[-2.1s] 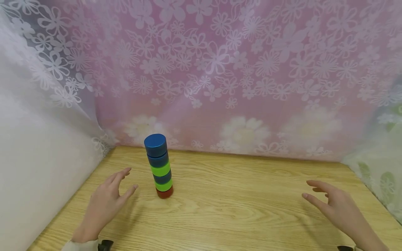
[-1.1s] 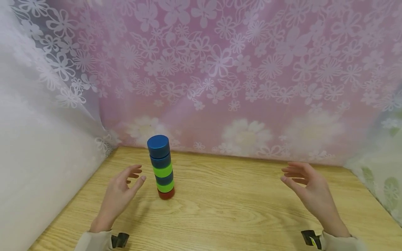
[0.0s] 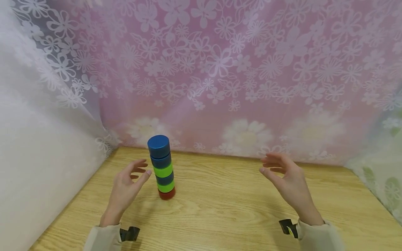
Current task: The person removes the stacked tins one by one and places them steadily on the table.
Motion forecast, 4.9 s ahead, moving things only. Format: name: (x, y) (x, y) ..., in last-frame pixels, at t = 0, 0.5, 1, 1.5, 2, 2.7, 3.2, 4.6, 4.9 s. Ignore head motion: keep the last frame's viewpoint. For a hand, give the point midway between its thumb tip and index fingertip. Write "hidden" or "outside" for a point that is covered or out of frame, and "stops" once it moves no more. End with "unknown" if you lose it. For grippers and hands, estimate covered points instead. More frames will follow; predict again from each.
left hand: (154, 164) (154, 162) (158, 162) (161, 160) (164, 161) stops
right hand: (266, 161) (256, 155) (243, 154) (221, 155) (207, 153) (198, 150) (188, 148) (166, 144) (164, 145)

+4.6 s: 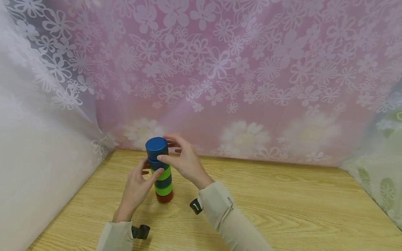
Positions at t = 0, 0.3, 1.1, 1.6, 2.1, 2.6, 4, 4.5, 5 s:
round blue metal tin: (157, 148) (157, 148) (163, 144) (173, 146) (181, 147) (188, 149) (201, 159) (207, 162) (212, 165)
right hand: (165, 146) (163, 147) (168, 143) (178, 145) (186, 146) (193, 149) (205, 160) (211, 162) (216, 164)

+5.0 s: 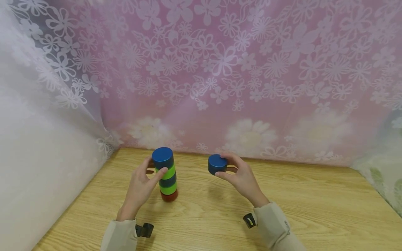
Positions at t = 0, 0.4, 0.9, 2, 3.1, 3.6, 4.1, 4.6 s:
round blue metal tin: (217, 165) (221, 168) (223, 172) (226, 181) (226, 188) (227, 191) (228, 193) (225, 195)
right hand: (221, 163) (225, 167) (227, 171) (230, 181) (231, 189) (231, 193) (232, 193) (230, 179)

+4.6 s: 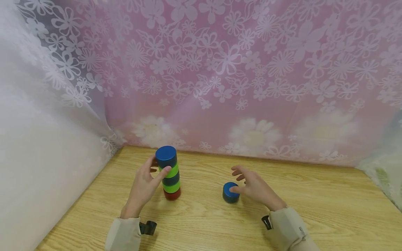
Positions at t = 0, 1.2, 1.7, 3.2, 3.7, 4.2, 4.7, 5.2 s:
left hand: (172, 162) (176, 168) stops
right hand: (234, 178) (230, 159) (224, 159) (197, 158) (192, 157) (185, 158) (181, 157) (175, 154)

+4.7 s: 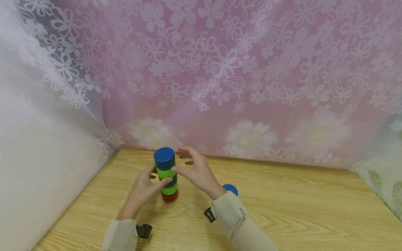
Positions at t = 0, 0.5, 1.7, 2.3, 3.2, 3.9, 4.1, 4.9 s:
round blue metal tin: (165, 158) (165, 158) (175, 155) (184, 158) (194, 162) (205, 166) (208, 167) (219, 171)
right hand: (179, 158) (173, 155) (180, 154) (189, 157) (199, 160) (210, 165) (212, 166) (222, 170)

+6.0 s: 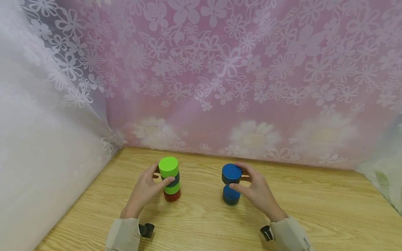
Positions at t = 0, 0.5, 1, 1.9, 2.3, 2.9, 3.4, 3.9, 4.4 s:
round blue metal tin: (231, 174) (240, 176) (245, 178) (249, 188) (250, 191) (250, 197) stops
right hand: (236, 174) (244, 175) (248, 176) (253, 187) (254, 191) (253, 199) (251, 197) (252, 186) (247, 175)

